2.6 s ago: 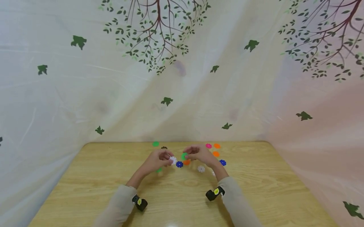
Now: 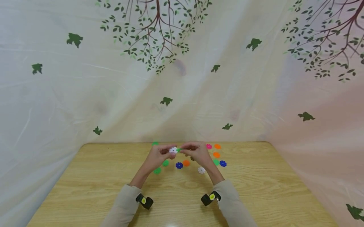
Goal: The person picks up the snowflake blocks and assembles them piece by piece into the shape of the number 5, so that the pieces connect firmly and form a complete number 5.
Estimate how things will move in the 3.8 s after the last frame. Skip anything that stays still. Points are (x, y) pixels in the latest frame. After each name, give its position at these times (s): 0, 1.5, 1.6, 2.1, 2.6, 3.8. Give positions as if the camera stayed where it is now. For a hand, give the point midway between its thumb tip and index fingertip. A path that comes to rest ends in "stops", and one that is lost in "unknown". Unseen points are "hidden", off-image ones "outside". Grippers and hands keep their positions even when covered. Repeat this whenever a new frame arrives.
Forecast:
white snowflake block: (201, 170) (201, 170) (201, 170) (201, 170) (202, 170) (188, 149)
right hand: (181, 150) (192, 159) (195, 163) (201, 171) (201, 171) (187, 147)

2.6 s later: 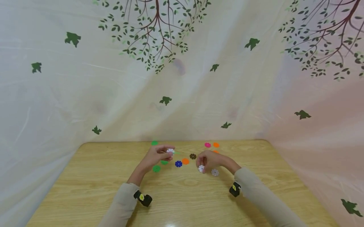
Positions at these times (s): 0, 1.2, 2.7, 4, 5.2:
white snowflake block: (171, 152) (170, 149) (171, 148) (170, 150) (163, 149)
green snowflake block: (175, 153) (177, 149) (178, 147) (176, 150) (169, 148)
white snowflake block: (201, 168) (187, 148) (184, 146) (181, 148) (174, 147)
right hand: (201, 170) (187, 146) (183, 144) (181, 146) (197, 155)

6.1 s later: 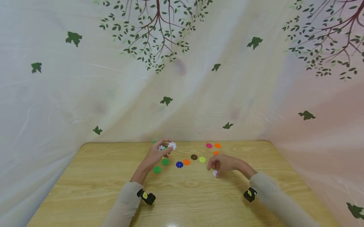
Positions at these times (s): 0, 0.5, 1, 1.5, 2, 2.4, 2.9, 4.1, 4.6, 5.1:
white snowflake block: (215, 173) (210, 171) (206, 166) (196, 153) (187, 147) (183, 146) (181, 147) stops
right hand: (213, 174) (208, 172) (204, 168) (193, 153) (185, 145) (184, 145) (182, 146) (180, 147) stops

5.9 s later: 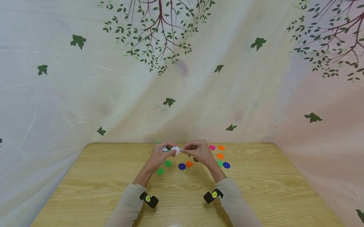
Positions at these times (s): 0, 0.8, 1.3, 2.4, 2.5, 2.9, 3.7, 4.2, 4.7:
orange snowflake block: (189, 164) (189, 164) (189, 164) (189, 164) (189, 164) (188, 164) (188, 164) (188, 163) (190, 153)
right hand: (182, 150) (181, 150) (181, 150) (188, 158) (188, 160) (188, 163) (188, 164) (188, 162) (190, 151)

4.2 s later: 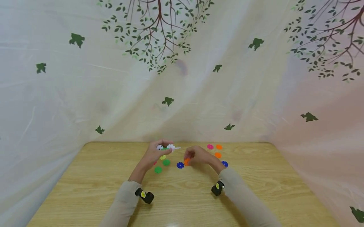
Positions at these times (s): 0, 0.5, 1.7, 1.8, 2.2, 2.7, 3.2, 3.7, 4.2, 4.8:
white snowflake block: (160, 148) (162, 149) (159, 148) (160, 148) (160, 148) (160, 147) (161, 148) (160, 147) (161, 148) (165, 157)
orange snowflake block: (187, 162) (189, 152) (183, 146) (182, 146) (182, 146) (182, 146) (182, 147) (182, 144) stops
right hand: (187, 161) (189, 151) (184, 144) (183, 145) (183, 145) (183, 145) (183, 145) (182, 143) (184, 141) (183, 139)

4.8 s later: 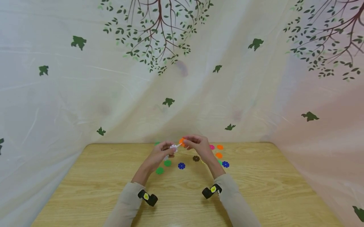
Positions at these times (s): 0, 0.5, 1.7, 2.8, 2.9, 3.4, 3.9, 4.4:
white snowflake block: (173, 148) (170, 144) (170, 146) (170, 146) (170, 146) (168, 145) (168, 144) (165, 142)
white snowflake block: (179, 145) (174, 140) (171, 140) (172, 140) (172, 140) (170, 139) (169, 138) (167, 137)
orange snowflake block: (183, 142) (177, 136) (173, 135) (174, 135) (173, 135) (172, 134) (171, 134) (169, 132)
blue snowflake block: (181, 166) (181, 166) (181, 165) (180, 159) (179, 156) (176, 153) (171, 156) (171, 155)
left hand: (176, 147) (173, 141) (171, 140) (170, 138) stops
right hand: (184, 139) (181, 148) (181, 166) (180, 158) (179, 155) (177, 152) (172, 156) (171, 156)

